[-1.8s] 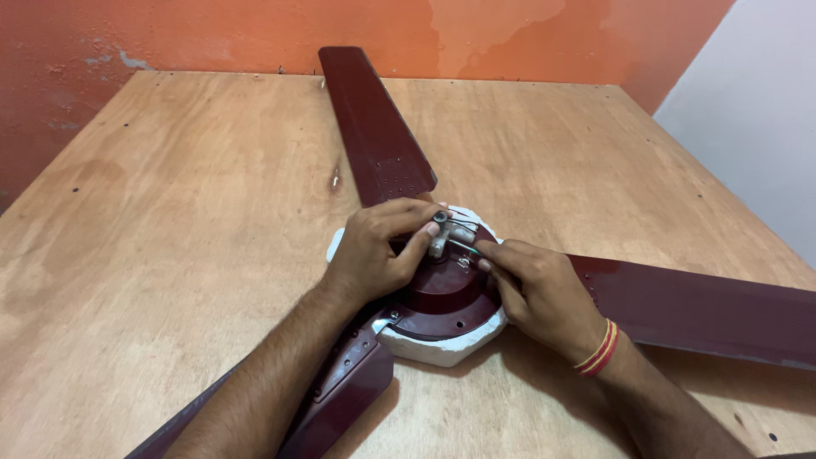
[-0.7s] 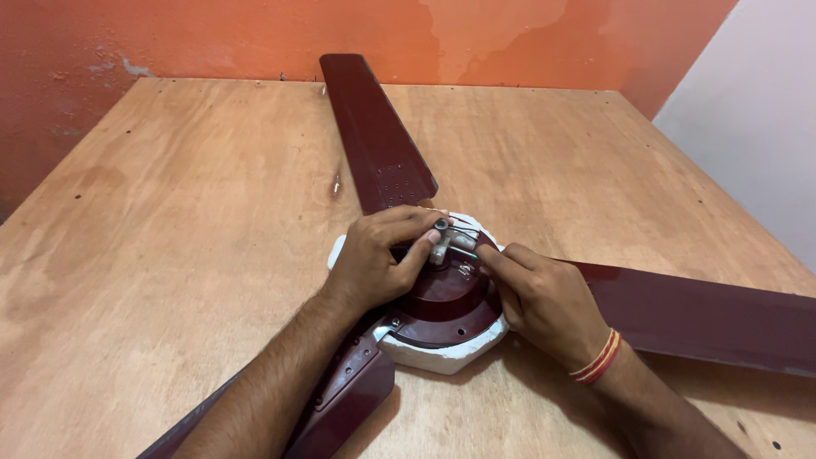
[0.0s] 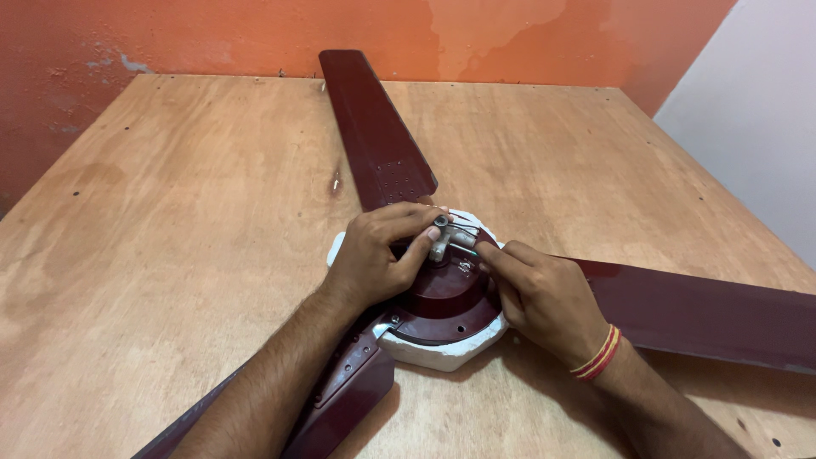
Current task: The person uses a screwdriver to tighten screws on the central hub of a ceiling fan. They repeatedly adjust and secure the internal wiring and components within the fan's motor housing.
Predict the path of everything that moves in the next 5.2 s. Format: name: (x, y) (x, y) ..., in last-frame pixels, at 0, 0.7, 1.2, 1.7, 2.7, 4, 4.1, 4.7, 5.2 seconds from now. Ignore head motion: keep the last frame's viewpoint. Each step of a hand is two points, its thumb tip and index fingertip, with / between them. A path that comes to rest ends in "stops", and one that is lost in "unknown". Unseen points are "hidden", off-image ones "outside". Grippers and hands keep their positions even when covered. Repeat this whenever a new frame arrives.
right hand: (494, 275)/(478, 244) (493, 273)/(478, 244) (488, 271)/(474, 245) (482, 263)/(466, 263) (495, 267)/(478, 245) (497, 266)/(481, 244) (493, 268)/(480, 246) (483, 262)/(478, 253) (486, 273)/(482, 255)

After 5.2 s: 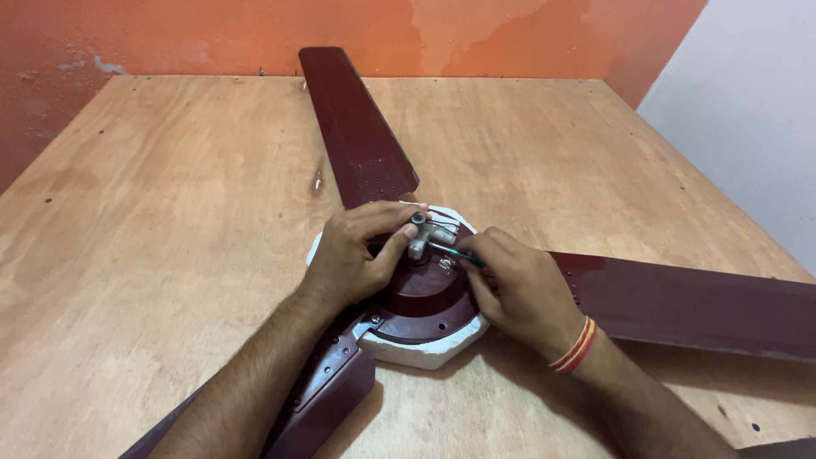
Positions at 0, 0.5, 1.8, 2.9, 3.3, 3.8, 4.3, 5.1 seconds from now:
green-handled screwdriver: (464, 255) (459, 254) (466, 259) (503, 243) (473, 246) (454, 242) stops
left hand: (411, 229)/(422, 213) (411, 228)/(421, 213) (412, 228)/(423, 214) (384, 222)/(404, 207) (393, 231)/(412, 213) stops
right hand: (464, 268)/(459, 250) (459, 265)/(458, 246) (457, 259)/(453, 245) (486, 244)/(488, 234) (485, 266)/(461, 227) (483, 270)/(453, 227) (486, 275)/(450, 230) (489, 276)/(454, 231)

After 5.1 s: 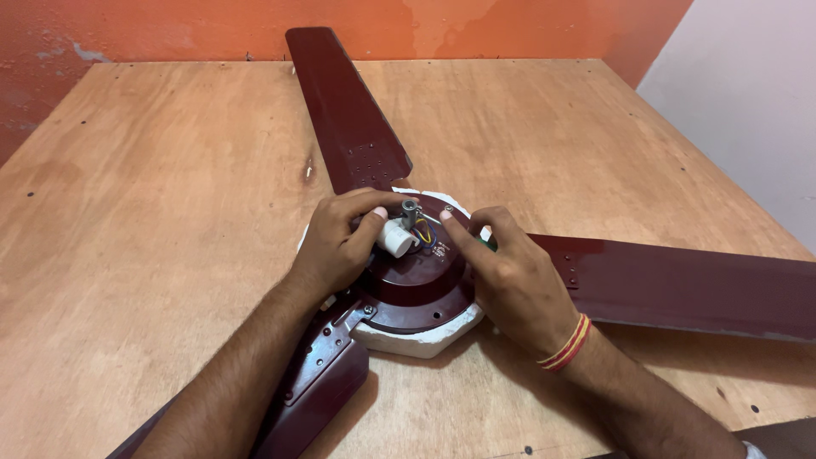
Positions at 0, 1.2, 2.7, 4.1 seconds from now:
green-handled screwdriver: (445, 226) (453, 238) (466, 241) (466, 240)
right hand: (485, 263)/(448, 216) (464, 227)/(440, 235) (456, 246)/(457, 227) (456, 247)/(456, 227)

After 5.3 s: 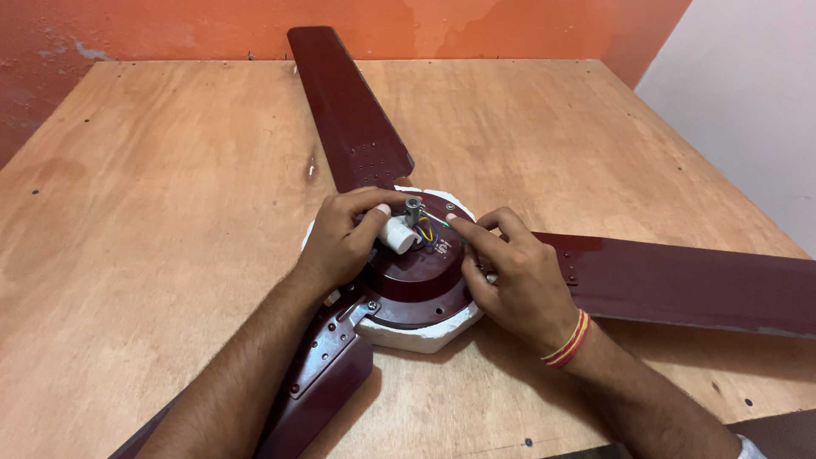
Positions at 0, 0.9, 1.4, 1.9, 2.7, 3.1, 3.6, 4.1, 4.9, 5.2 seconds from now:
green-handled screwdriver: (450, 228) (449, 226) (461, 229) (465, 234) (467, 237) (458, 233) (451, 227) (466, 229) (481, 230) (476, 240)
left hand: (382, 212)/(411, 200) (382, 212)/(411, 199) (383, 214)/(411, 199) (383, 209)/(408, 199) (384, 208)/(405, 204) (382, 209)/(404, 204) (381, 209)/(404, 207) (382, 209)/(404, 206) (393, 211)/(405, 203) (419, 232)/(413, 196)
right hand: (467, 254)/(451, 220) (477, 253)/(448, 220) (464, 236)/(444, 212) (460, 236)/(458, 221) (470, 249)/(464, 225) (468, 255)/(457, 227) (474, 249)/(453, 219) (480, 219)/(450, 219) (477, 238)/(475, 219) (466, 249)/(462, 228)

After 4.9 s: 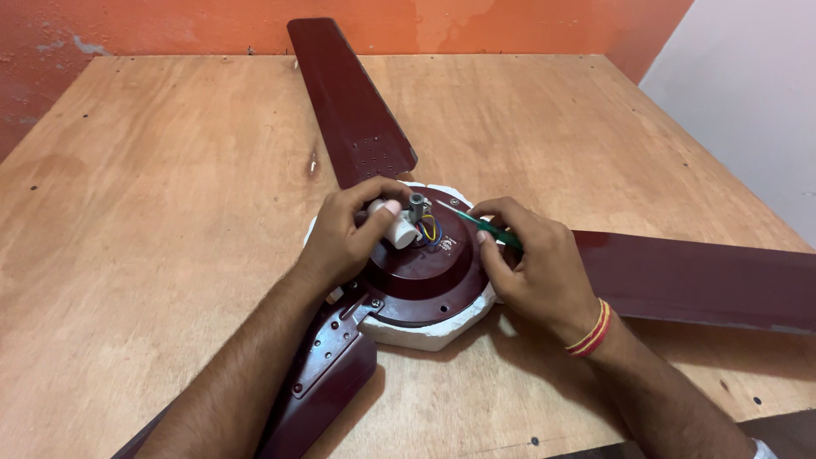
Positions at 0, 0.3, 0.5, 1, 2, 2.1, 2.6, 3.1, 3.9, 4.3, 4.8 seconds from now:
green-handled screwdriver: (485, 227) (479, 237) (469, 240) (450, 263) (482, 238) (480, 240) (484, 239) (470, 238) (464, 235) (464, 231) (458, 228)
left hand: (395, 207)/(407, 199) (421, 229)/(415, 192) (416, 229)/(413, 197) (431, 246)/(414, 193) (418, 238)/(418, 193) (433, 255)/(420, 193) (431, 245)/(421, 193) (421, 232)/(421, 195) stops
right hand: (481, 235)/(478, 215) (469, 246)/(465, 225) (470, 257)/(462, 232) (452, 280)/(445, 256) (472, 248)/(467, 225) (472, 249)/(465, 228) (473, 246)/(466, 227) (467, 251)/(463, 230) (462, 245)/(459, 227) (470, 221)/(468, 225) (475, 250)/(468, 232)

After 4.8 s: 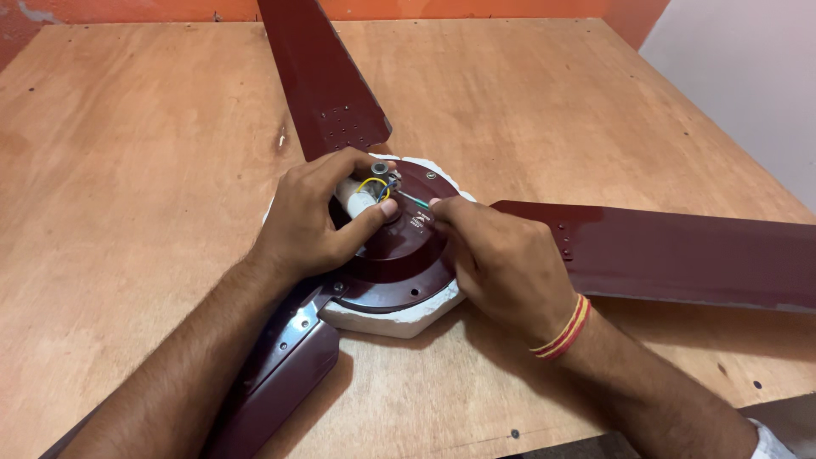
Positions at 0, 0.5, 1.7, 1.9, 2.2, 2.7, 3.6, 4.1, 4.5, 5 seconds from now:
green-handled screwdriver: (426, 205) (440, 208) (447, 213) (443, 213) (443, 218) (439, 216) (426, 207) (437, 210) (430, 206) (449, 216)
right hand: (445, 229)/(436, 209) (445, 197)/(450, 217) (437, 212)/(451, 207) (436, 209)/(449, 209) (443, 231)/(453, 208) (428, 222)/(443, 212) (449, 229)/(441, 211) (445, 198)/(442, 208) (448, 233)/(438, 214) (440, 212)/(456, 200)

